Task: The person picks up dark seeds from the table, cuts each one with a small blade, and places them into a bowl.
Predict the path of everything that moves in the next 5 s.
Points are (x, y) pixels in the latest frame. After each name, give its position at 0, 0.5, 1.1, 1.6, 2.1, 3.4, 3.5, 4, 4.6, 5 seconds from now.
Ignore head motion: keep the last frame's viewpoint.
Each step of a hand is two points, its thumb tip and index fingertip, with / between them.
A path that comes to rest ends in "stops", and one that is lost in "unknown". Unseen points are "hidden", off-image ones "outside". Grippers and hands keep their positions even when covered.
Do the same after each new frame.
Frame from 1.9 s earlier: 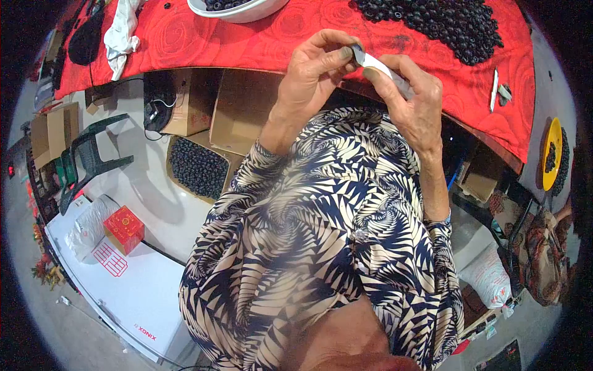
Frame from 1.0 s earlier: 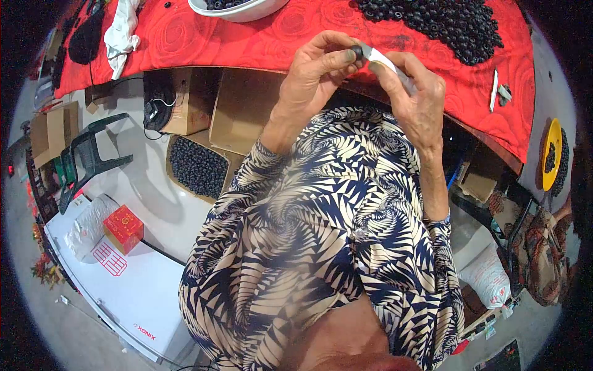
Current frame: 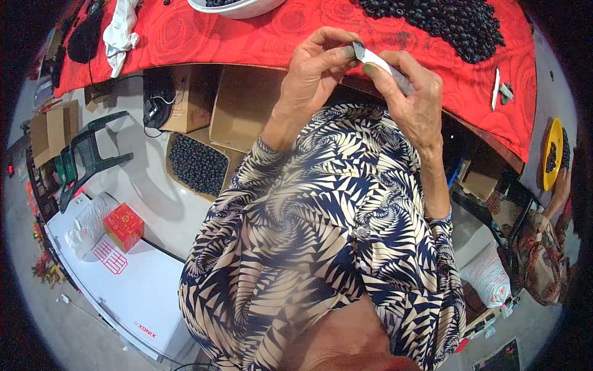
small white-handled knife: (383, 67) (380, 68) (461, 45) (414, 44) (413, 49) (435, 58) (432, 58) (420, 56) (403, 56) (395, 57)
dark round seed: hidden hidden hidden hidden hidden (378, 8) (375, 8) (359, 10) (348, 17) (366, 29)
left hand: (346, 51)/(348, 37) (343, 53)/(346, 41) (345, 52)/(351, 40) (343, 45)/(356, 34) (347, 45)/(361, 39) (377, 13)/(384, 4) (373, 13)/(380, 4) (358, 16)/(357, 0) (344, 22)/(349, 7) (353, 34)/(358, 17)
right hand: (371, 70)/(379, 63) (369, 73)/(376, 67) (452, 42)/(450, 44) (411, 46)/(412, 48) (409, 48)/(409, 48) (433, 56)/(431, 56) (429, 57)/(428, 57) (416, 56)/(417, 56) (396, 57)/(399, 55) (386, 63)/(396, 54)

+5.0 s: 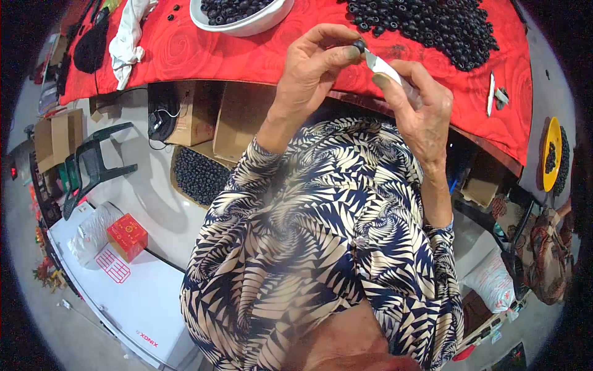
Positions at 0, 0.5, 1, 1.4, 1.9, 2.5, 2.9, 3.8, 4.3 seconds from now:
small white-handled knife: (387, 72) (384, 75) (382, 76) (380, 77) (380, 77) (378, 78) (378, 80) (403, 60) (393, 75)
dark round seed: (359, 45) (363, 52) (362, 54) (359, 56) (358, 56) (354, 56) (355, 59) (350, 61) (341, 63)
left hand: (347, 51)/(352, 34) (348, 60)/(355, 40) (347, 62)/(351, 42) (346, 63)/(350, 44) (346, 60)/(350, 45) (342, 58)/(346, 45) (341, 60)/(346, 50) (333, 60)/(345, 51) (332, 62)/(342, 51)
right hand: (378, 79)/(388, 69) (370, 81)/(383, 71) (370, 82)/(382, 72) (369, 82)/(378, 75) (369, 82)/(378, 74) (368, 83)/(377, 75) (366, 84)/(375, 77) (397, 60)/(399, 60) (386, 77)/(389, 75)

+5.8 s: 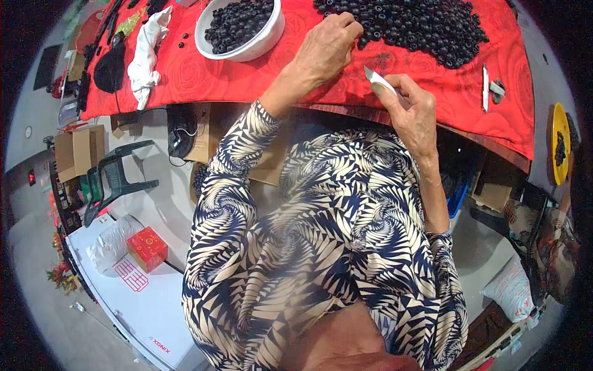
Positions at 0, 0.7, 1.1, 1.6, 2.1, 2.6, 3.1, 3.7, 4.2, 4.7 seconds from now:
small white-handled knife: (385, 85) (376, 86) (372, 86) (371, 85) (351, 86) (357, 85) (349, 89) stops
dark round seed: hidden (319, 50) (322, 62) (318, 62) (320, 70) (322, 71) (327, 75) stops
left hand: (354, 42)/(358, 33) (319, 57)/(321, 43) (321, 69)/(320, 55) (315, 68)/(318, 55) (318, 79)/(319, 61) (314, 75)/(319, 63) (316, 81)/(318, 66) stops
right hand: (378, 87)/(381, 86) (368, 89)/(373, 86) (366, 91)/(371, 87) (364, 89)/(371, 85) (344, 93)/(351, 86) (347, 90)/(355, 84) (338, 97)/(349, 89) stops

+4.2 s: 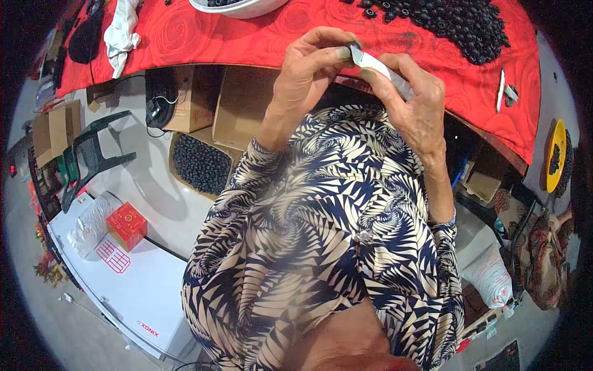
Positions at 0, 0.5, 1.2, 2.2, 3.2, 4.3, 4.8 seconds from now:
small white-handled knife: (380, 70) (378, 69) (379, 70) (378, 70) (434, 46) (401, 59) (384, 72)
left hand: (338, 51)/(346, 36) (338, 48)/(346, 35) (336, 46)/(347, 36) (337, 47)/(349, 38) (336, 47)/(351, 34) (352, 53)/(357, 44) (342, 55)/(344, 39)
right hand: (368, 75)/(380, 67) (368, 77)/(379, 64) (369, 78)/(379, 66) (367, 78)/(378, 65) (432, 47)/(428, 48) (396, 62)/(396, 57) (374, 80)/(382, 72)

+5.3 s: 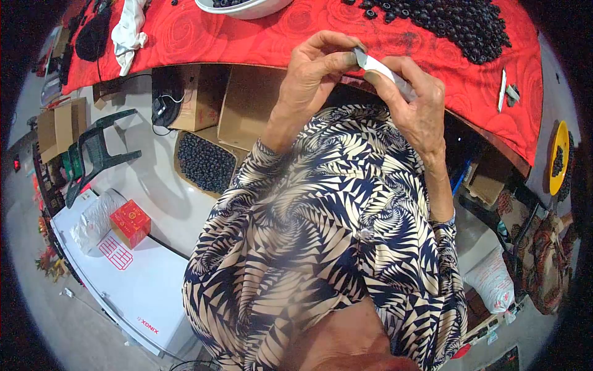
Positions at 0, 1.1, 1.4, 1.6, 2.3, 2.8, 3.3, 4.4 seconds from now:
small white-handled knife: (383, 70) (381, 72) (383, 70) (382, 71) (379, 74) (418, 47) (410, 54) (417, 54)
left hand: (345, 55)/(349, 41) (344, 56)/(348, 44) (344, 53)/(347, 44) (345, 53)/(348, 43) (343, 59)/(346, 51) (343, 50)/(353, 41) (343, 55)/(353, 50) outside
right hand: (373, 78)/(380, 69) (371, 79)/(378, 71) (375, 77)/(382, 69) (373, 78)/(381, 69) (369, 80)/(376, 69) (416, 48)/(414, 48) (405, 54)/(405, 55) (411, 56)/(412, 55)

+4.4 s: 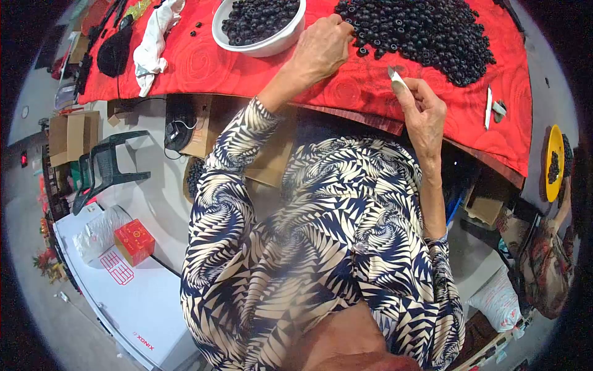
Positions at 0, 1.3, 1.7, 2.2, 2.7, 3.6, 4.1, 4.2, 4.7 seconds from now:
small white-handled knife: (401, 84) (383, 91) (371, 89) (368, 91) (367, 93) (364, 93) (370, 92) (397, 75) (374, 90)
dark round seed: hidden (336, 65) (337, 70) (343, 73) (345, 75) (341, 79) (339, 90) (342, 99) (338, 76)
left hand: (350, 38)/(349, 33) (333, 67)/(340, 57) (331, 75)/(334, 59) (332, 78)/(338, 63) (331, 79)/(339, 66) (331, 80)/(338, 70) (330, 88)/(335, 81) (330, 100)/(342, 87) (327, 77)/(340, 66)
right hand: (395, 87)/(397, 86) (376, 94)/(379, 91) (362, 95)/(370, 89) (355, 98)/(367, 90) (355, 100)/(365, 90) (356, 101)/(362, 91) (363, 93)/(370, 88) (392, 77)/(397, 74) (365, 95)/(373, 89)

